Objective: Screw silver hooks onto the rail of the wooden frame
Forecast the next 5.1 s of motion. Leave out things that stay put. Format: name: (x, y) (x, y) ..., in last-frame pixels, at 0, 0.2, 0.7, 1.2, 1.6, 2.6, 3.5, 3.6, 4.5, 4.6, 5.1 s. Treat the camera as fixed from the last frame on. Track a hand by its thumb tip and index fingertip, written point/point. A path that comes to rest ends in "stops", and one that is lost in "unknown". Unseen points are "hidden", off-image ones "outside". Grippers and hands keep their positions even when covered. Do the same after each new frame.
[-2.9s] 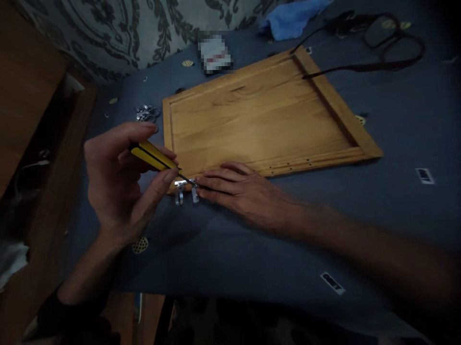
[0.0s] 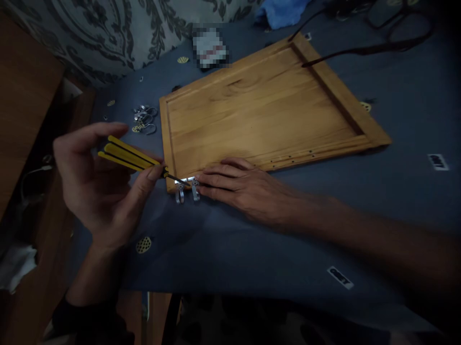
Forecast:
yellow and black screwdriver: (147, 164) (147, 164) (150, 164) (150, 161) (152, 168) (134, 163) (152, 171) (152, 171) (141, 166) (140, 165) (147, 167)

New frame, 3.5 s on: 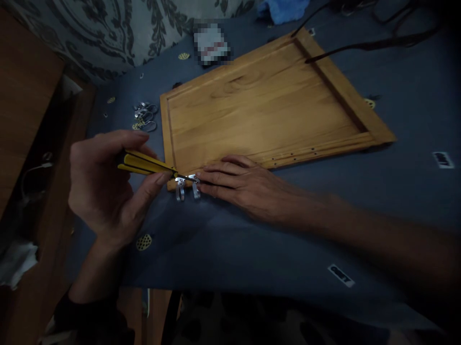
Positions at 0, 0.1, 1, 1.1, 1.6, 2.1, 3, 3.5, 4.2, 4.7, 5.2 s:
yellow and black screwdriver: (153, 167) (153, 167) (142, 162) (141, 161) (148, 163) (150, 162) (156, 160) (155, 163) (152, 163) (158, 165) (162, 162)

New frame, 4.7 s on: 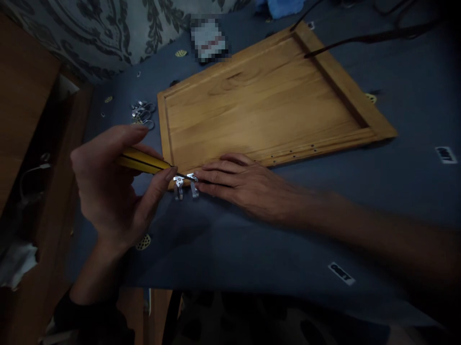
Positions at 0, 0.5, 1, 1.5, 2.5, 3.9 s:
yellow and black screwdriver: (153, 165) (157, 161) (149, 161) (151, 166) (136, 161) (150, 168)
left hand: (188, 180)/(148, 123) (176, 173)/(153, 124) (175, 178)/(141, 128) (174, 180)/(141, 136) (154, 170)/(117, 130) (167, 172)/(145, 137)

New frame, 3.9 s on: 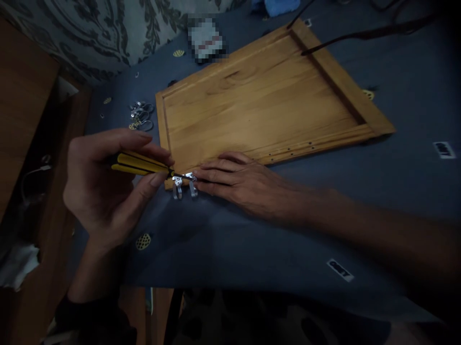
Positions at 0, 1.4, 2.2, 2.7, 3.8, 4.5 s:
yellow and black screwdriver: (148, 167) (146, 156) (151, 155) (152, 156) (148, 157) (155, 162)
left hand: (165, 171)/(141, 136) (166, 160)/(131, 115) (169, 157)/(145, 113) (169, 161)/(143, 117) (155, 158)/(126, 121) (165, 166)/(147, 123)

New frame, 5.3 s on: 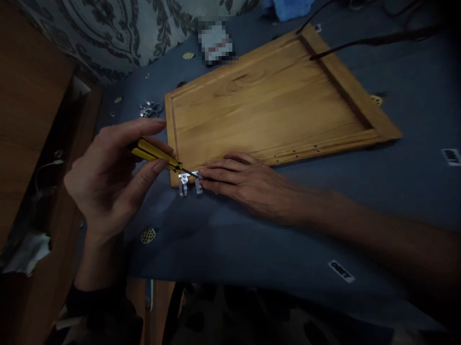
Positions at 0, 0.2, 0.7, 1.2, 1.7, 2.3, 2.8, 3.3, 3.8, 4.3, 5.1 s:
yellow and black screwdriver: (163, 157) (163, 158) (149, 152) (157, 154) (160, 157) (165, 158) (162, 157) (163, 156) (172, 161) (175, 161) (160, 159)
left hand: (173, 160)/(163, 120) (169, 163)/(160, 126) (155, 153)/(138, 113) (165, 156)/(154, 118) (172, 157)/(157, 116) (174, 162)/(166, 119) (175, 159)/(150, 112) (171, 164)/(153, 129) unknown

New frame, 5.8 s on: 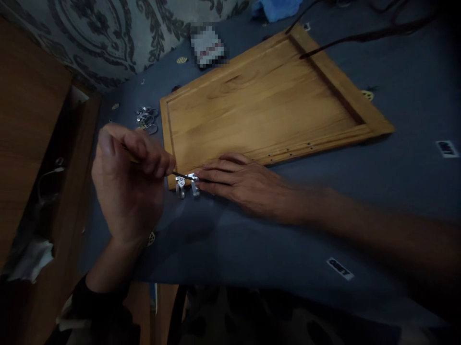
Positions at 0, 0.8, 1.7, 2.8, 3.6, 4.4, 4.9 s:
yellow and black screwdriver: (150, 165) (166, 169) (163, 166) (164, 167) (158, 162) (165, 163) (167, 163)
left hand: (101, 95)/(142, 165) (162, 126)/(149, 177) (115, 62)/(149, 167) (159, 105)/(139, 172) (123, 64)/(142, 158) (163, 111)/(162, 141) (102, 61)/(160, 155)

